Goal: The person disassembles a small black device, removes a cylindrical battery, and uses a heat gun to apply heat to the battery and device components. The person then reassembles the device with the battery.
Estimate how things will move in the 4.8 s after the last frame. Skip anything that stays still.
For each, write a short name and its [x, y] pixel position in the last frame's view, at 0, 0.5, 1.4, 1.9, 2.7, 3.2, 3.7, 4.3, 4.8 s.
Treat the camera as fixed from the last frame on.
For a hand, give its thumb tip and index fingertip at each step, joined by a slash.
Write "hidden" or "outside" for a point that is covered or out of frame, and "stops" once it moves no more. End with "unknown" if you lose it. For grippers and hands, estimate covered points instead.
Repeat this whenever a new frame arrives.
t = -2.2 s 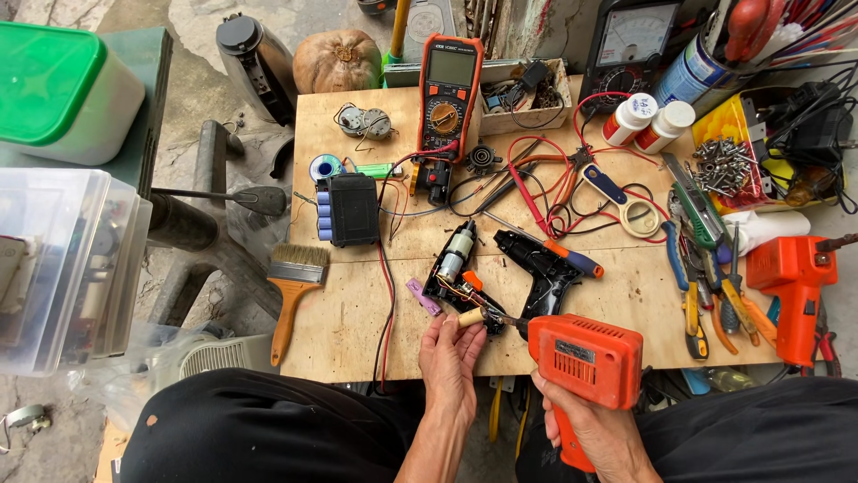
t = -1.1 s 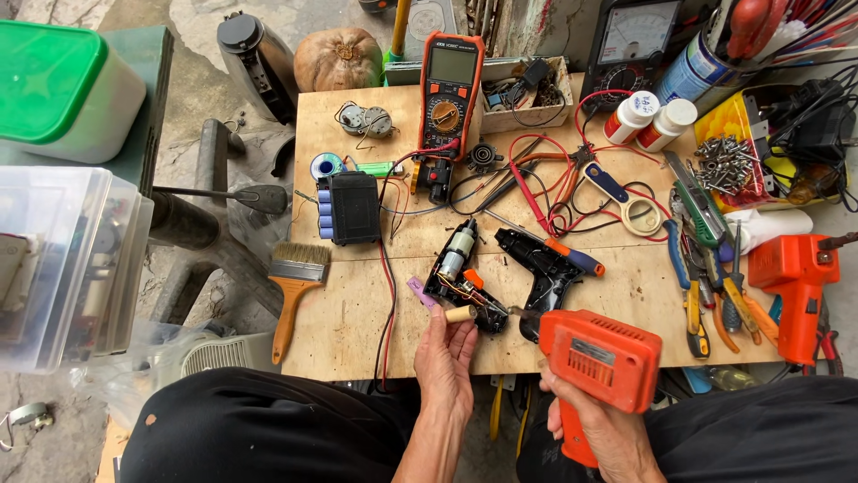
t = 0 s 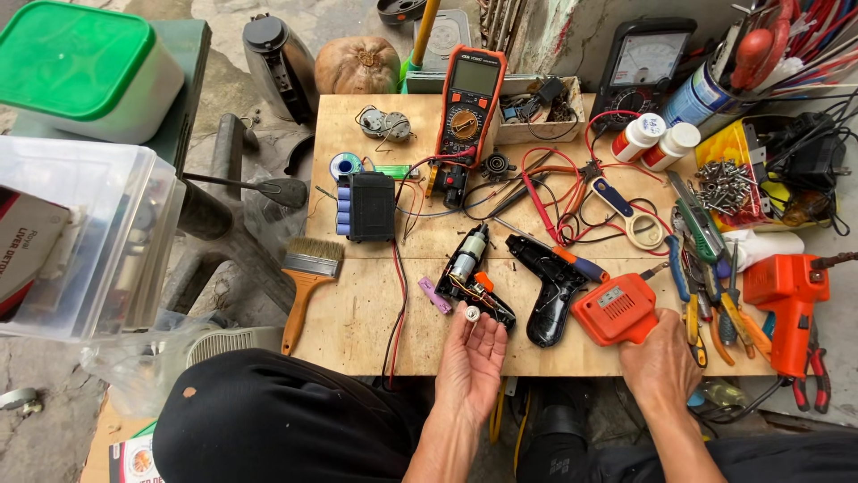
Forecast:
tan cardboard battery sleeve: [472, 315] [460, 313] [451, 335] [452, 336] [461, 338] [469, 345] stops
silver cylindrical battery: [472, 313] [462, 312] [456, 331] [460, 331] [463, 332] [471, 338] stops
left hand: [462, 305]/[473, 313] [449, 303]/[461, 309] [438, 323]/[451, 333] [435, 327]/[451, 335] [458, 321]/[467, 322] [463, 326]/[468, 323] [463, 327]/[473, 332] stops
right hand: [624, 341]/[655, 319] [621, 345]/[653, 315] [525, 332]/[520, 315] [497, 336]/[504, 324] [497, 333]/[494, 318] [477, 351]/[468, 331] stops

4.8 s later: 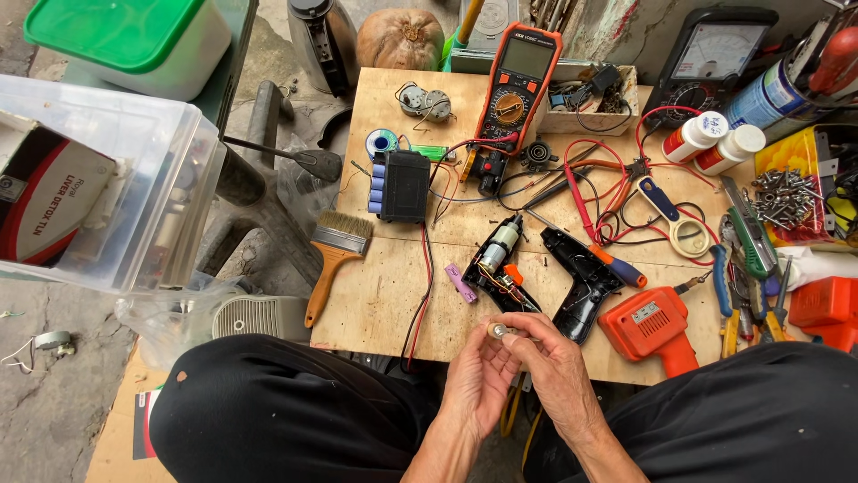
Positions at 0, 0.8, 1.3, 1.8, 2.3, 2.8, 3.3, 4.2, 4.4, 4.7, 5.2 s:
tan cardboard battery sleeve: [495, 331] [486, 307] [495, 314] [501, 308] [513, 307] [530, 300] [493, 331] [478, 365] [505, 339] [491, 334] [484, 357]
silver cylindrical battery: [499, 330] [487, 303] [488, 304] [489, 304] [489, 305] [484, 303] [451, 298] [424, 307] stops
left hand: [489, 320]/[493, 323] [494, 317]/[488, 302] [492, 324]/[492, 302] [502, 324]/[492, 288] [490, 312]/[491, 295] [451, 301]/[458, 307] [424, 310]/[433, 298] [439, 319]/[433, 301] [420, 312]/[412, 285] [415, 312]/[406, 281] [422, 314]/[405, 284]
right hand: [507, 341]/[492, 322] [505, 309]/[500, 298] [499, 314]/[497, 304] [507, 310]/[510, 296] [535, 302]/[530, 294] [551, 290]/[546, 288] [500, 305]/[494, 301] [441, 323]/[428, 298] [479, 289]/[465, 298] [485, 294]/[474, 305] [461, 311]/[457, 311]

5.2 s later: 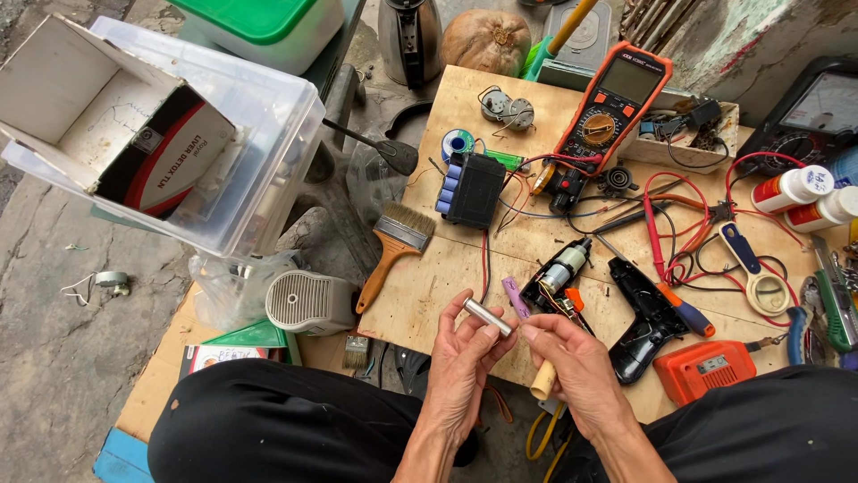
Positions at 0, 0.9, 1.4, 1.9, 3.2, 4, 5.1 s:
tan cardboard battery sleeve: [544, 380] [542, 383] [541, 385] [538, 387] [537, 387] [539, 346] [533, 377]
silver cylindrical battery: [488, 317] [498, 320] [496, 320] [498, 322] [464, 314] [451, 301] [452, 306]
left hand: [494, 325]/[473, 290] [482, 321]/[475, 305] [479, 316]/[472, 311] [479, 317]/[476, 319] [480, 325]/[462, 306] [461, 305]/[448, 296] [458, 303]/[440, 289]

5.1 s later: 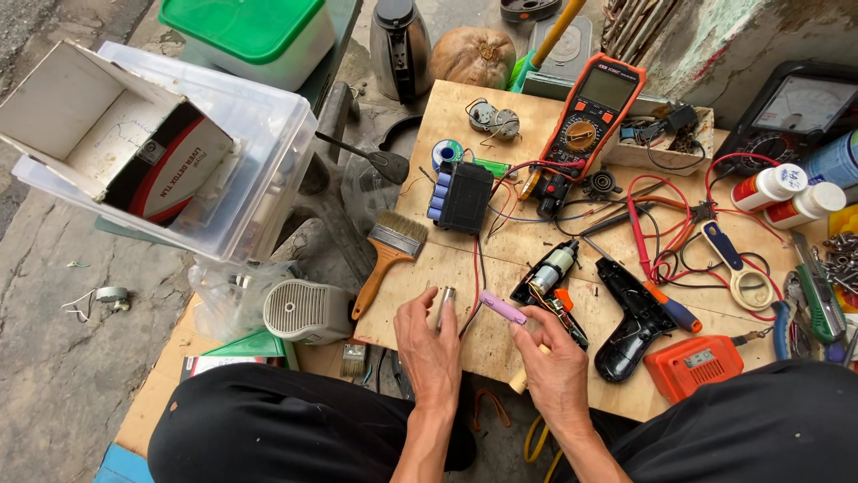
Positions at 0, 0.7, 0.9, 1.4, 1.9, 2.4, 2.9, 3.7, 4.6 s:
tan cardboard battery sleeve: [526, 374] [527, 378] [532, 374] [541, 320] [543, 321] [545, 326] [550, 328] [552, 332] [531, 303]
left hand: [450, 305]/[433, 292] [483, 309]/[487, 288] [487, 313]/[487, 289] [484, 312]/[485, 293] [489, 313]/[490, 289] [484, 311]/[487, 290] [489, 313]/[491, 300] [504, 322]/[506, 311] [502, 315]/[505, 303]
right hand: [515, 327]/[517, 314] [512, 326]/[514, 305] [523, 321]/[522, 302] [552, 307]/[545, 302] [548, 310]/[532, 303] [531, 320]/[523, 310] [538, 320]/[527, 312] [537, 322]/[528, 316] [524, 323]/[517, 308]

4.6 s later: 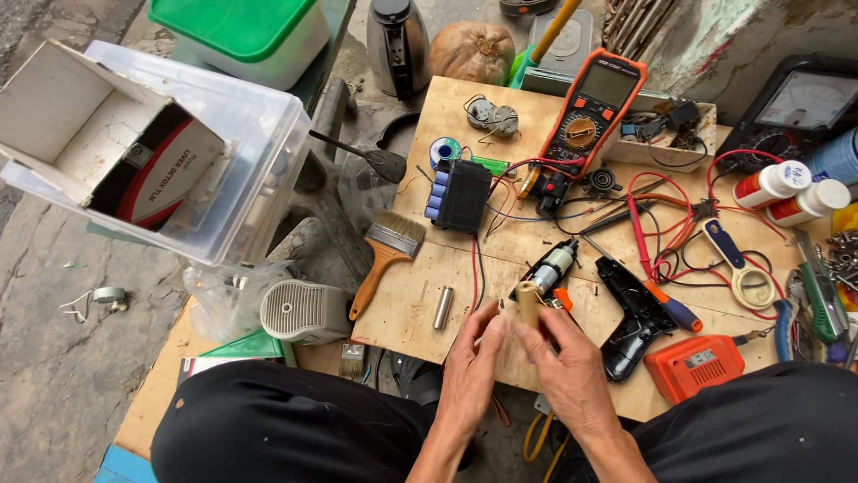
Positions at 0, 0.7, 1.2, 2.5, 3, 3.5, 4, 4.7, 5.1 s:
tan cardboard battery sleeve: [527, 305] [477, 309] [455, 332] [471, 321] [467, 338] [451, 347] [454, 352] [491, 357] [453, 321]
pink cylindrical battery: hidden [507, 338] [488, 360] [508, 362] [488, 364] stops
left hand: [497, 318]/[501, 305] [448, 277]/[482, 292] [412, 260]/[431, 279] [467, 288]/[486, 311] [458, 277]/[472, 313] [400, 269]/[419, 302] [389, 276]/[420, 317] [526, 342]/[536, 331] [482, 294]/[499, 324]
right hand: [519, 326]/[513, 310] [503, 354]/[511, 335] [489, 375]/[505, 393] [521, 353]/[511, 395] [490, 375]/[489, 403] [485, 388]/[491, 369] [482, 390]/[491, 364] [498, 363]/[499, 349] [482, 380]/[481, 361]

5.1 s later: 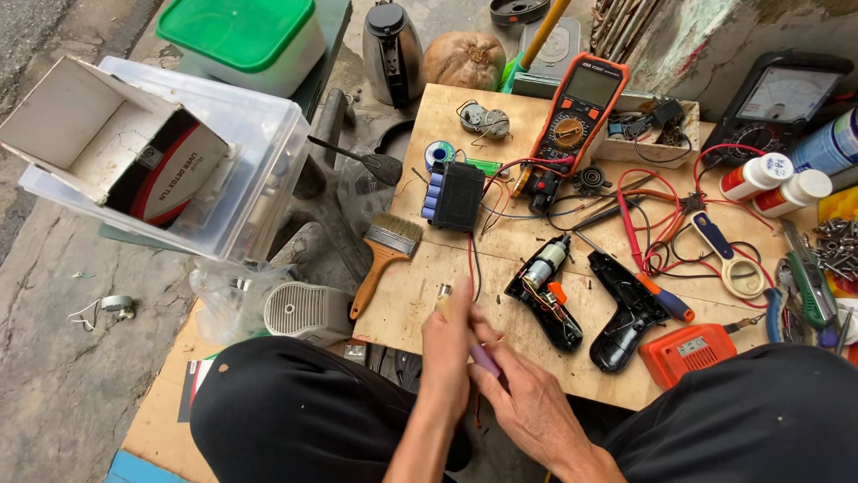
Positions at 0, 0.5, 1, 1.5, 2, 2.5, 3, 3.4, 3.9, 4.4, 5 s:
tan cardboard battery sleeve: [449, 311] [435, 297] [422, 285] [412, 275] [445, 289] [445, 303] [453, 305] [457, 300] [447, 315] [467, 317] [473, 320]
silver cylindrical battery: [444, 294] [444, 294] [444, 294] [444, 294] [473, 282] [494, 323] [485, 323] [497, 326] [478, 341] [487, 343] [496, 345]
pink cylindrical battery: [484, 358] [500, 344] [501, 394] [527, 334] [525, 337] [547, 363] [530, 358] [536, 347] [511, 362] [514, 356] [510, 377]
left hand: [476, 285]/[493, 314] [481, 262]/[477, 300] [426, 222]/[432, 255] [430, 268]/[437, 286] [470, 284]/[469, 292] [423, 273]/[438, 276] [437, 278]/[450, 285] [448, 277]/[477, 290] [422, 280]/[439, 293] [447, 288]/[461, 301] [482, 294]/[501, 299]
right hand: [478, 369]/[477, 351] [491, 347]/[499, 387] [495, 412]/[523, 427] [523, 349]/[510, 339] [490, 321]/[477, 330] [506, 343]/[497, 316] [491, 343]/[482, 323] [492, 336]/[485, 319] [472, 355]/[476, 330] [473, 349]/[499, 348] [491, 347]/[500, 338]

